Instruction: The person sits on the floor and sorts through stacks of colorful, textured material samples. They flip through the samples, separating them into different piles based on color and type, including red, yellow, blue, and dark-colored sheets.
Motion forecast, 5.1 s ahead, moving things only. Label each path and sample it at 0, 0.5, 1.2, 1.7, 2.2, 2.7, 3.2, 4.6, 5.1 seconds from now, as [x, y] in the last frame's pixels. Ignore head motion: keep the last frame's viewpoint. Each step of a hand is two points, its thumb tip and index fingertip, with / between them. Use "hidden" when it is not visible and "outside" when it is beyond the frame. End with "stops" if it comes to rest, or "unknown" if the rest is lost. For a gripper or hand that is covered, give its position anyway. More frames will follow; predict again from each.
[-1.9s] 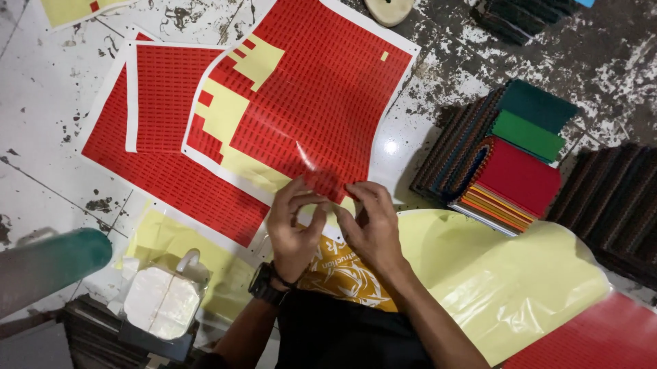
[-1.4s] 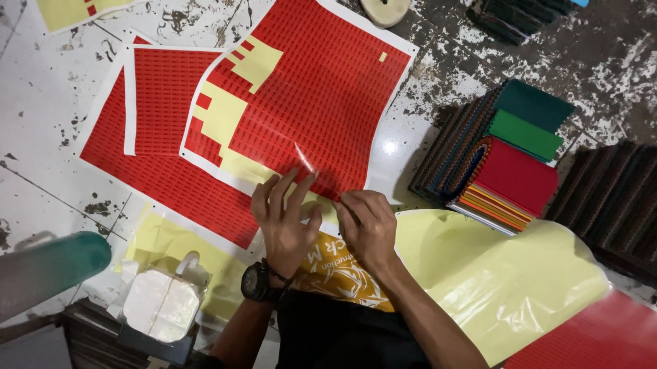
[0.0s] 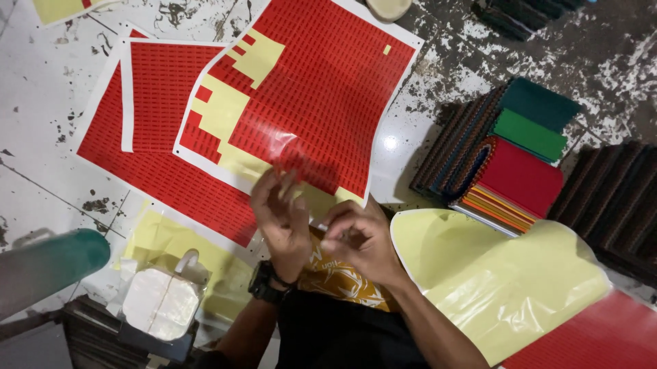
left hand: [301, 198]/[275, 172] [319, 189]/[307, 160] [296, 162]/[289, 140] [486, 169]/[497, 183] [567, 165]/[563, 147] [480, 96]/[500, 94] [488, 95]/[508, 95] [487, 81]/[515, 72] [488, 87]/[505, 90]
right hand: [321, 244]/[327, 238] [332, 189]/[337, 184] [325, 234]/[332, 227] [515, 194]/[519, 182] [578, 183]/[577, 179] [527, 100]/[521, 99] [520, 102]/[515, 98] [533, 96]/[524, 96] [508, 106]/[504, 99]

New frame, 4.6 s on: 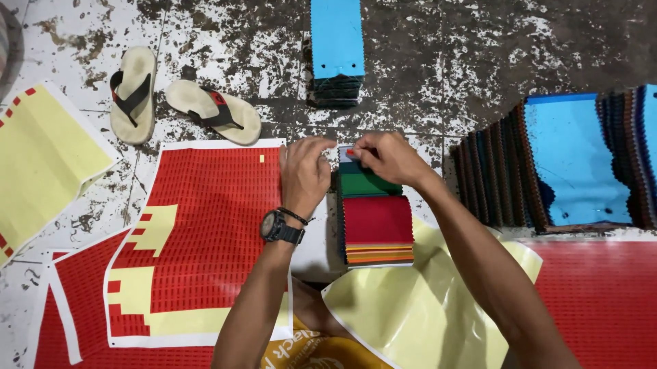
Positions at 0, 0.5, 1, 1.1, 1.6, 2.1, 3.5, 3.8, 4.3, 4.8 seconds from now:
left hand: [320, 161]/[334, 145] [327, 162]/[341, 156] [319, 160]/[335, 147] [315, 160]/[331, 144] [324, 159]/[339, 137] [320, 162]/[336, 156] [328, 152]/[340, 136] [321, 157]/[338, 147] [330, 162]/[344, 158] [321, 160]/[336, 145]
right hand: [357, 154]/[354, 156] [354, 163]/[351, 159] [364, 153]/[373, 153] [360, 147]/[371, 153] [353, 163]/[348, 161] [356, 161]/[354, 160] [358, 167]/[353, 168] [353, 161]/[351, 161] [358, 161]/[357, 161] [363, 145]/[371, 156]

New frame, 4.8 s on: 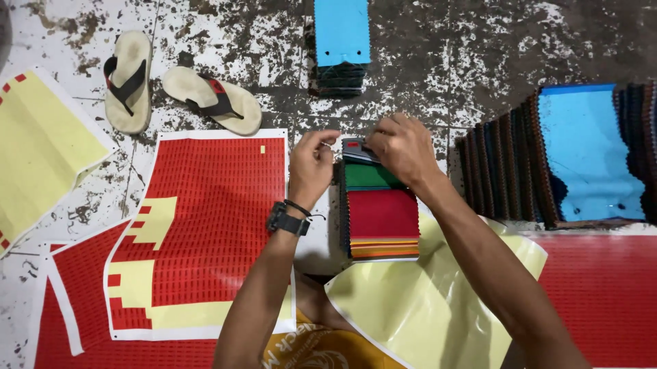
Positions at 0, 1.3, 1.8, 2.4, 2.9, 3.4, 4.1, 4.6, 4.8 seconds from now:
left hand: [325, 150]/[341, 135] [330, 153]/[341, 153] [335, 153]/[350, 147] [345, 121]/[355, 117] [320, 116]/[326, 107] [332, 157]/[344, 151] [334, 160]/[353, 149] stops
right hand: [368, 135]/[376, 146] [362, 149]/[360, 150] [372, 145]/[369, 137] [358, 165]/[349, 160] [359, 161]/[356, 160] [364, 152]/[364, 152] [372, 139]/[378, 145] [372, 177]/[369, 150] [376, 163]/[374, 154]

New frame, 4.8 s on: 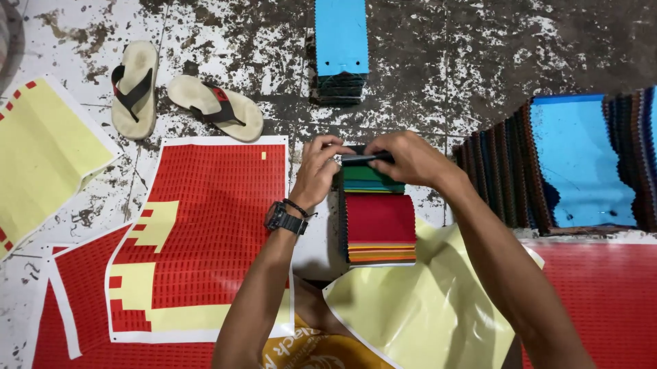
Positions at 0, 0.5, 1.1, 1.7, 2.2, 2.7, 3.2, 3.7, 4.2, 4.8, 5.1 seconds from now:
left hand: [333, 167]/[351, 155] [352, 182]/[355, 173] [357, 185]/[363, 180] [353, 185]/[363, 185] [354, 176]/[370, 169] [226, 285]/[230, 271] [250, 301]/[245, 282] [242, 305]/[238, 286] [232, 305]/[234, 298] [235, 303]/[226, 295] [238, 303]/[222, 286]
right hand: [373, 169]/[370, 161] [373, 194]/[384, 201] [381, 184]/[382, 181] [390, 184]/[384, 177] [389, 177]/[385, 167] [265, 297]/[257, 277] [257, 298]/[261, 284] [255, 297]/[261, 289] [253, 310]/[246, 281] [254, 301]/[255, 281] [247, 301]/[250, 292]

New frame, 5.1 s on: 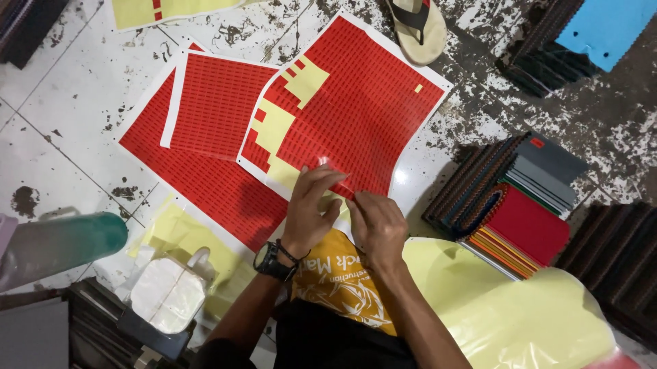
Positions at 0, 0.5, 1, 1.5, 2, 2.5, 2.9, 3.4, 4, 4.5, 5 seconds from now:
left hand: [340, 197]/[344, 175] [343, 200]/[333, 164] [334, 197]/[328, 166] [342, 197]/[324, 158] [326, 195]/[328, 158] [328, 190]/[313, 155] [321, 186]/[319, 153] [318, 190]/[318, 156] [309, 177]/[287, 153] [321, 184]/[304, 144] [318, 189]/[307, 149]
right hand: [347, 201]/[355, 196] [350, 213]/[351, 193] [343, 198]/[347, 196] [350, 210]/[354, 184] [342, 196]/[339, 192] [338, 201]/[346, 178] [336, 190]/[338, 184] [332, 192]/[338, 183] [333, 213]/[340, 205] [333, 190]/[343, 176] [335, 189]/[336, 187]

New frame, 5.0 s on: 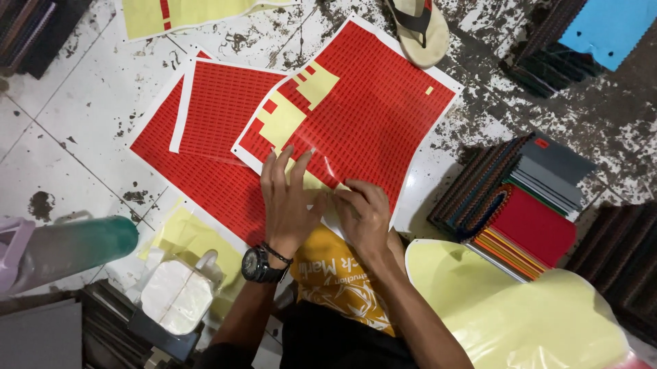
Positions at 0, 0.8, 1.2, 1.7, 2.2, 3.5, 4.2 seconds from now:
multicolored fabric swatch book: [533, 208] [533, 208] [505, 212] [520, 213] [522, 214] [534, 214] [518, 214]
left hand: [320, 193]/[308, 154] [525, 155]/[534, 157] [565, 126]/[559, 138] [532, 116]/[529, 127] [525, 124]/[520, 132] [561, 134]/[553, 155] [510, 146]/[529, 149]
right hand: [337, 194]/[338, 192] [518, 197]/[525, 191] [554, 166]/[564, 154] [563, 170]/[564, 182] [571, 162]/[568, 175] [553, 171]/[547, 166] [533, 160]/[529, 155]

